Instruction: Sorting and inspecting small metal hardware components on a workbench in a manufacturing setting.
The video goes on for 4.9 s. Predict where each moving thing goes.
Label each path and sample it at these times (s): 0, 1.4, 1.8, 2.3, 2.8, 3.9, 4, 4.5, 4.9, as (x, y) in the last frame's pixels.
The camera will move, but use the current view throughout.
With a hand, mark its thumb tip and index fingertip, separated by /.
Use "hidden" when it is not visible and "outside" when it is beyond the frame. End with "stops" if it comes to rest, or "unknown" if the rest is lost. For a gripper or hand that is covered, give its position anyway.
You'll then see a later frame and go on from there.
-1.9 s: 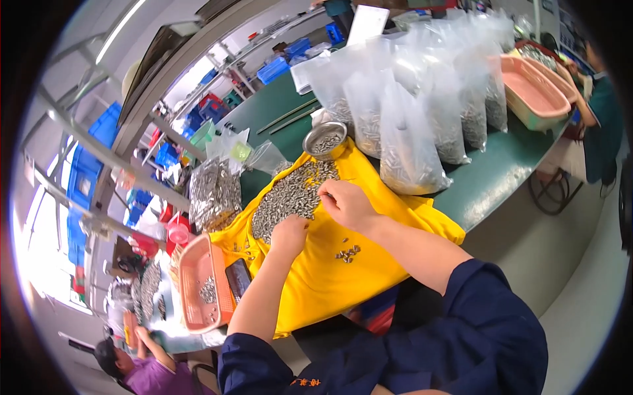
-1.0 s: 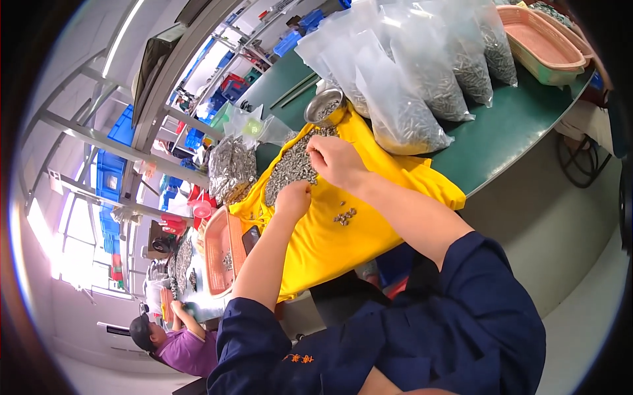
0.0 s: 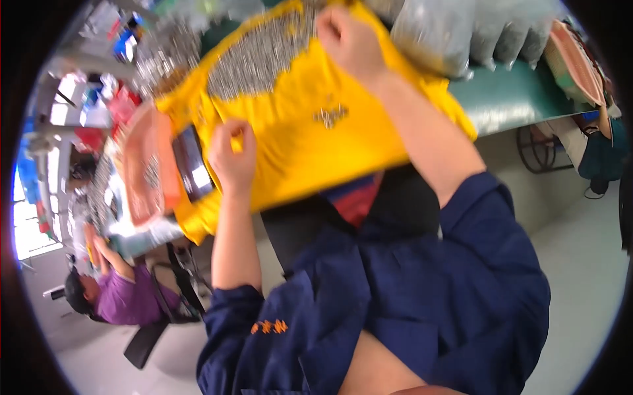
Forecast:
thin metal pin gauge tool: hidden hidden hidden (341, 71) (325, 61) (317, 69) (317, 71) (317, 77) (317, 78)
small silver metal cap: hidden hidden hidden hidden hidden (295, 78) (296, 79) (305, 85) (306, 85)
left hand: (247, 126)/(244, 124) (260, 135)/(253, 132) (263, 134)/(259, 132) (269, 136)/(264, 131) (304, 91)/(303, 86) (289, 83)/(292, 75) (289, 83)/(292, 75) (299, 89)/(302, 81) (301, 89)/(303, 82)
right hand: (321, 30)/(323, 26) (372, 58)/(367, 56) (373, 70)/(369, 62) (332, 74)/(329, 69) (319, 62)/(318, 61) (312, 72)/(311, 71) (312, 73)/(312, 72) (312, 80)/(310, 78) (310, 82)/(310, 78)

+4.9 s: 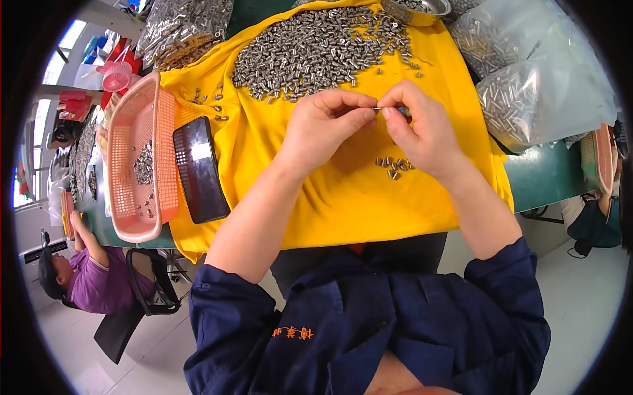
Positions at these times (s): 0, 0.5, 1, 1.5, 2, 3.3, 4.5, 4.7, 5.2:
thin metal pin gauge tool: (398, 110) (393, 113) (398, 91) (399, 103) (393, 110) (418, 83) (416, 89) (413, 92) (408, 99)
small silver metal cap: (375, 110) (370, 114) (361, 110) (369, 107) (371, 111) hidden hidden hidden (379, 102)
left hand: (369, 113)/(371, 103) (367, 116)/(366, 110) (358, 116)/(362, 108) (359, 107)/(363, 99) (362, 113)/(367, 104) (376, 98)/(371, 94) (355, 101)/(357, 91) (357, 106)/(364, 93) (368, 101)/(371, 93)
right hand: (387, 111)/(388, 106) (386, 117)/(384, 112) (395, 96)/(389, 85) (392, 104)/(390, 99) (386, 112)/(389, 108) (411, 82)/(408, 79) (409, 90)/(408, 85) (403, 92)/(403, 89) (400, 100)/(398, 96)

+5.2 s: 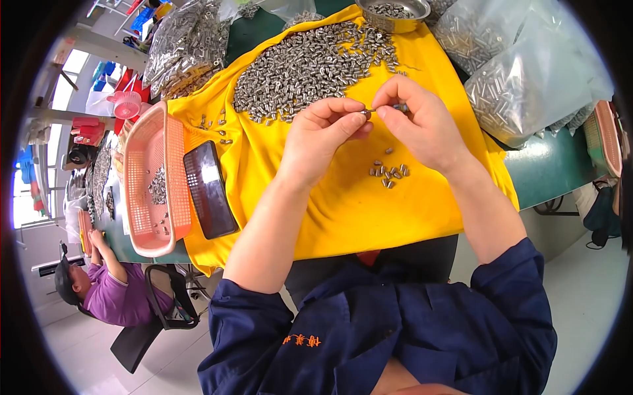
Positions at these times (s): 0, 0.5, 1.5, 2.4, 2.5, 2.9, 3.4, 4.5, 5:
thin metal pin gauge tool: (392, 108) (389, 113) (441, 61) (410, 76) (403, 92) (399, 103) (389, 112) (395, 105) (422, 79)
small silver metal cap: hidden hidden hidden (379, 99) (366, 103) (375, 107) (368, 115) (373, 108) hidden
left hand: (356, 115)/(358, 107) (359, 117)/(362, 108) (382, 163)/(387, 147) (377, 100)/(376, 92) (360, 104)/(362, 95) (366, 109)/(367, 99) (367, 114)/(368, 106) (365, 109)/(367, 101) (361, 125)/(366, 119)
right hand: (384, 111)/(382, 106) (380, 116)/(380, 110) (432, 61)/(430, 57) (406, 76)/(403, 75) (395, 91)/(395, 90) (387, 105)/(388, 102) (383, 112)/(384, 109) (386, 108)/(386, 105) (412, 80)/(411, 76)

